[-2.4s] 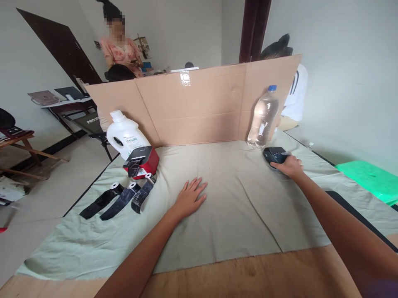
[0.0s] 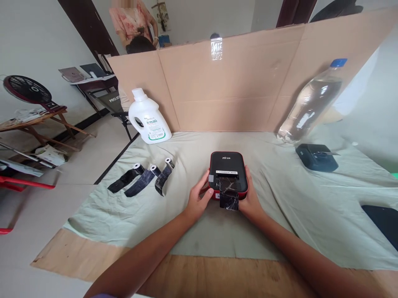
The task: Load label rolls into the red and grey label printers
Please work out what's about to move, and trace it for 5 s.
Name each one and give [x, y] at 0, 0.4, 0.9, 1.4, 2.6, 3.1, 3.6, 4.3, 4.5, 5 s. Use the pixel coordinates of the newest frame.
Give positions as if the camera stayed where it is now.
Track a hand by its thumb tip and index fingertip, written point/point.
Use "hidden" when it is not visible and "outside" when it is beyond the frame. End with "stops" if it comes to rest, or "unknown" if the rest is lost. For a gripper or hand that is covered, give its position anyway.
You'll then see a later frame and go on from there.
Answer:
red and black label printer: [228, 174] [228, 174] [228, 174] [227, 175] [225, 175] [223, 179] [217, 173] stops
black label roll with white core: [228, 194] [228, 193] [228, 194] [228, 192] [225, 173] [211, 172] [196, 167] [181, 162] [179, 163] [177, 163]
left hand: [213, 188]/[210, 169] [212, 188]/[213, 180] [212, 188]/[212, 179] [213, 190]/[213, 176] [212, 191]/[212, 174] [212, 191]/[211, 175] [166, 177]/[180, 165] [174, 179]/[169, 187] stops
right hand: [223, 196]/[245, 164] [224, 197]/[245, 163] [224, 196]/[244, 163] [225, 196]/[240, 166] [223, 168]/[225, 171] [203, 153]/[210, 152] unknown

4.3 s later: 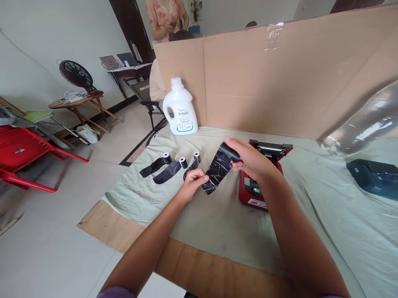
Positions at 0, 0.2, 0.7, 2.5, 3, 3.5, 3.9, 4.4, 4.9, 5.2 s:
black label roll with white core: [224, 161] [222, 161] [219, 161] [194, 128] [178, 144] [181, 144] stops
black label roll with white core: [158, 164] [158, 164] [158, 164] [158, 164] [158, 164] [159, 158] [215, 159] [273, 159] [261, 164] [252, 168]
left hand: [209, 176]/[200, 183] [208, 176]/[201, 183] [209, 173]/[200, 182] [228, 195]/[229, 183] [230, 204]/[234, 196] [229, 200]/[232, 194] [227, 195]/[230, 187] [265, 186]/[261, 165] [274, 197]/[267, 154] [271, 188]/[268, 150]
right hand: [222, 137]/[228, 149] [217, 148]/[226, 150] [219, 144]/[217, 150] [193, 128]/[193, 126] [178, 147]/[181, 140] [165, 156]/[163, 154] [230, 161]/[219, 150] [292, 159]/[275, 150] [276, 169]/[263, 151] [270, 168]/[257, 153]

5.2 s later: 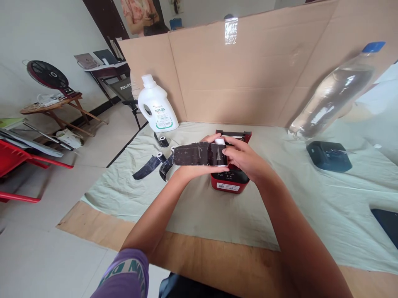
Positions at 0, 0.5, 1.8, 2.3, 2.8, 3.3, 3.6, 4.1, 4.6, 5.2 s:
black label roll with white core: [208, 154] [216, 156] [190, 187] [189, 187] [185, 183] [192, 186] [195, 187] [187, 191] [233, 167] [228, 168]
left hand: [227, 170]/[224, 136] [230, 163]/[227, 136] [190, 193]/[193, 171] [186, 190]/[190, 181] [186, 184]/[190, 173] [191, 190]/[195, 183] [191, 190]/[193, 178] [190, 179]/[194, 178] [236, 182]/[230, 166] [225, 178]/[231, 174]
right hand: [223, 153]/[214, 141] [226, 149]/[220, 147] [188, 193]/[187, 188] [188, 191]/[187, 190] [189, 188]/[189, 181] [195, 191]/[192, 187] [195, 191]/[192, 188] [195, 184]/[191, 176] [237, 160]/[231, 155] [245, 146]/[244, 145]

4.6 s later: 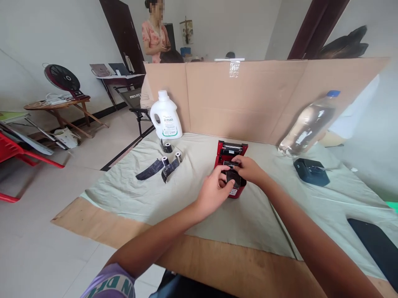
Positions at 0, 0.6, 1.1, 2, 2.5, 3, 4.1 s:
red and black label printer: [231, 166] [231, 170] stops
black label roll with white core: [167, 147] [167, 147] [167, 147] [167, 147] [167, 147] [167, 147] [148, 158]
left hand: [235, 183]/[231, 171] [225, 181]/[230, 179] [225, 185]/[230, 183] [214, 173]/[217, 173] [213, 173]/[216, 171] [215, 171]/[216, 163] [158, 156]/[154, 155]
right hand: [235, 168]/[230, 163] [242, 156]/[241, 155] [243, 165]/[242, 165] [241, 173]/[243, 160] [242, 174]/[242, 161] [244, 176]/[243, 166] [227, 188]/[242, 166]

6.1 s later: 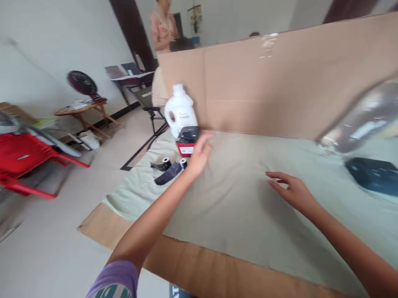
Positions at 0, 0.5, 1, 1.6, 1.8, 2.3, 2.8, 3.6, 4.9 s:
small dark grey label printer: [373, 175] [389, 177] [334, 179] [267, 180] [266, 182] [270, 182] [270, 180] stops
black label roll with white core: hidden hidden hidden hidden hidden [263, 180] [261, 180] [262, 182] [203, 167]
left hand: [211, 146]/[215, 135] [295, 273]/[309, 254] [293, 274]/[308, 256] [289, 269]/[304, 249] [289, 271]/[299, 253] [298, 291]/[311, 287] [247, 175]/[249, 170] [245, 185]/[246, 175] [254, 183]/[250, 174]
right hand: [270, 181]/[266, 175] [370, 185]/outside unknown

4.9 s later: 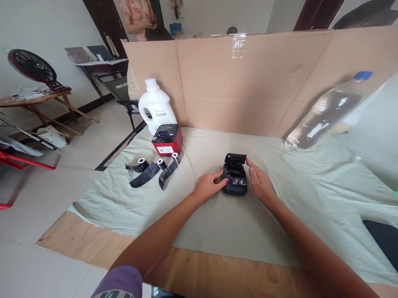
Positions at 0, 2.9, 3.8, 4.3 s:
black label roll with white core: [171, 168] [207, 164] [234, 171] [235, 176]
left hand: [226, 180]/[224, 171] [221, 178]/[225, 171] [224, 184]/[232, 177] [227, 193]/[236, 181]
right hand: [250, 169]/[244, 159] [214, 159]/[219, 154] [239, 169]/[234, 165] [240, 160]/[241, 153]

